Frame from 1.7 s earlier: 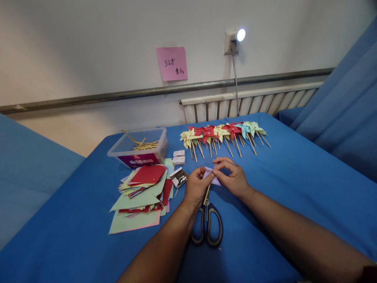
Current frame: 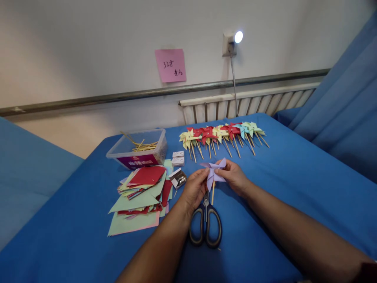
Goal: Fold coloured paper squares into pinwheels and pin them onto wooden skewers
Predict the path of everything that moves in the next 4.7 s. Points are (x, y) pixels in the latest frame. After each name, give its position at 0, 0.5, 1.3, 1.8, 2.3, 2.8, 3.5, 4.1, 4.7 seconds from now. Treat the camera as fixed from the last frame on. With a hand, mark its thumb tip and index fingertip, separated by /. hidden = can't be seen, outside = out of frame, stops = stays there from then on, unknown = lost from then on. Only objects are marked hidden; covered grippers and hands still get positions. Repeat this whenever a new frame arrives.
purple paper pinwheel on wooden skewer: (214, 172) (211, 173) (205, 170) (210, 170) (210, 170) (211, 170) (208, 170) (212, 177) (212, 177)
left hand: (210, 170)/(211, 173) (212, 172)/(212, 172) (206, 169)/(203, 167) (211, 171)/(208, 168) (212, 171)/(209, 170) (213, 171)/(210, 171) (208, 170)/(206, 168) (214, 174)/(212, 173) (213, 174)/(211, 173)
right hand: (214, 171)/(216, 166) (215, 167)/(213, 169) (212, 170)/(213, 170) (211, 171)/(214, 170) (212, 170)/(215, 168) (213, 170)/(218, 168) (216, 167)/(214, 159) (214, 171)/(217, 174) (215, 169)/(218, 176)

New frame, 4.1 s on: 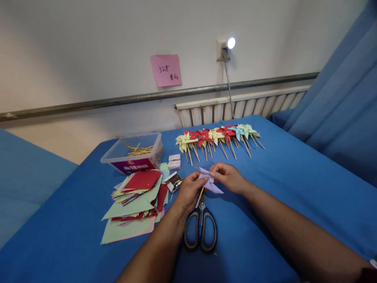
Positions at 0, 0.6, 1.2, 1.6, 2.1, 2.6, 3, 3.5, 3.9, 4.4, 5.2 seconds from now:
right hand: (210, 174)/(213, 177) (211, 173)/(214, 179) (210, 182)/(212, 177) (211, 184)/(211, 176) (214, 180)/(209, 161) (213, 181)/(209, 161) (213, 182)/(209, 164) (212, 181)/(211, 171) (212, 181)/(213, 174) (214, 177)/(214, 175) (213, 181)/(211, 174)

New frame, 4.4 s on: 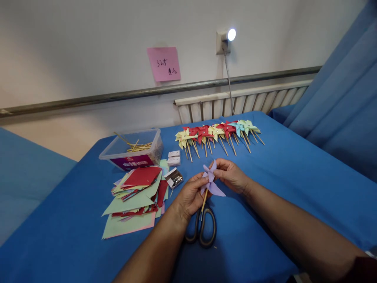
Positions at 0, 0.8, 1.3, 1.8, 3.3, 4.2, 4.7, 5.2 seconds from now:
purple paper pinwheel on wooden skewer: (210, 180) (209, 178) (209, 177) (205, 172) (204, 169) (205, 170) (207, 172) (206, 176)
left hand: (211, 179)/(211, 174) (209, 177)/(209, 173) (209, 177)/(208, 172) (205, 171)/(203, 169) (206, 171)/(202, 169) (206, 171)/(203, 168) (207, 172)/(204, 171) (210, 174)/(206, 175)
right hand: (213, 173)/(213, 171) (212, 177)/(210, 170) (211, 175)/(210, 168) (210, 173)/(210, 169) (206, 172)/(207, 175) (212, 167)/(211, 175) (216, 164)/(215, 155) (210, 172)/(207, 172)

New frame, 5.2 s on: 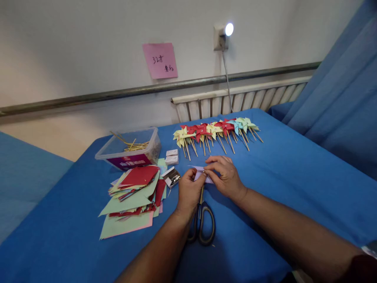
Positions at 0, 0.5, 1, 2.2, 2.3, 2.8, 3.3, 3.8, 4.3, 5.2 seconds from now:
purple paper pinwheel on wooden skewer: (203, 175) (209, 176) (211, 179) (211, 179) (211, 179) (210, 178) (209, 176) (206, 174) (205, 174) (205, 167)
left hand: (208, 172)/(204, 174) (211, 174)/(208, 175) (213, 176)/(209, 176) (212, 176)/(209, 177) (212, 176)/(209, 177) (213, 176)/(210, 178) (211, 175)/(207, 175) (208, 173)/(205, 175) (208, 173)/(205, 174) (205, 172)/(195, 169)
right hand: (208, 171)/(205, 171) (209, 166)/(208, 168) (209, 166)/(209, 170) (208, 168)/(211, 171) (209, 167)/(211, 170) (208, 168)/(212, 171) (209, 167)/(208, 163) (209, 168)/(205, 162) (209, 169)/(205, 169) (205, 169)/(208, 169)

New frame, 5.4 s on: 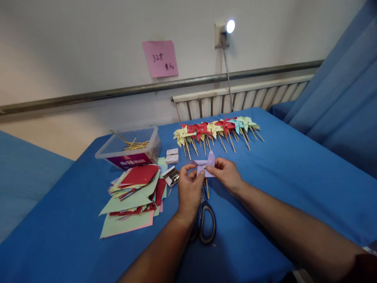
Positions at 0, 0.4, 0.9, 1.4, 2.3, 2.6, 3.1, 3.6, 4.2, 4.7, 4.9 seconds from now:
purple paper pinwheel on wooden skewer: (206, 167) (207, 165) (207, 166) (207, 166) (204, 169) (198, 168) (199, 168) (200, 169) (194, 168) stops
left hand: (206, 171)/(196, 167) (208, 171)/(202, 168) (209, 173)/(205, 168) (208, 173)/(203, 166) (203, 169)/(202, 170) (197, 168)/(194, 169) (199, 169)/(195, 170) (200, 170)/(197, 172) (195, 167)/(194, 167) stops
right hand: (206, 167)/(211, 169) (206, 169)/(208, 169) (206, 169)/(208, 170) (206, 168)/(208, 168) (208, 167)/(206, 170) (201, 179)/(205, 169) (203, 175)/(206, 173) (201, 179)/(204, 163) (202, 170)/(208, 169) (197, 182)/(202, 184) (198, 180)/(204, 181)

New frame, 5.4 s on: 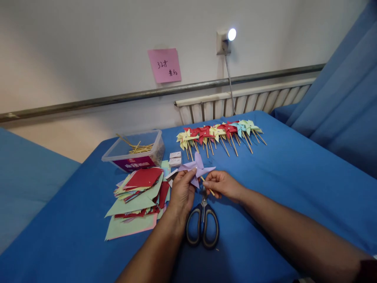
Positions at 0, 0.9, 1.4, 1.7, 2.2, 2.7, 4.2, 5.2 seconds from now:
left hand: (198, 169)/(193, 171) (201, 171)/(200, 168) (202, 171)/(201, 168) (200, 169)/(197, 166) (201, 170)/(198, 167) (189, 167)/(187, 165) (187, 164)/(190, 162) (195, 167)/(192, 166)
right hand: (203, 184)/(206, 185) (208, 176)/(207, 174) (209, 175)/(208, 174) (202, 187)/(206, 189) (205, 181)/(207, 185) (206, 180)/(208, 183) (205, 184)/(204, 181) (203, 189)/(205, 187)

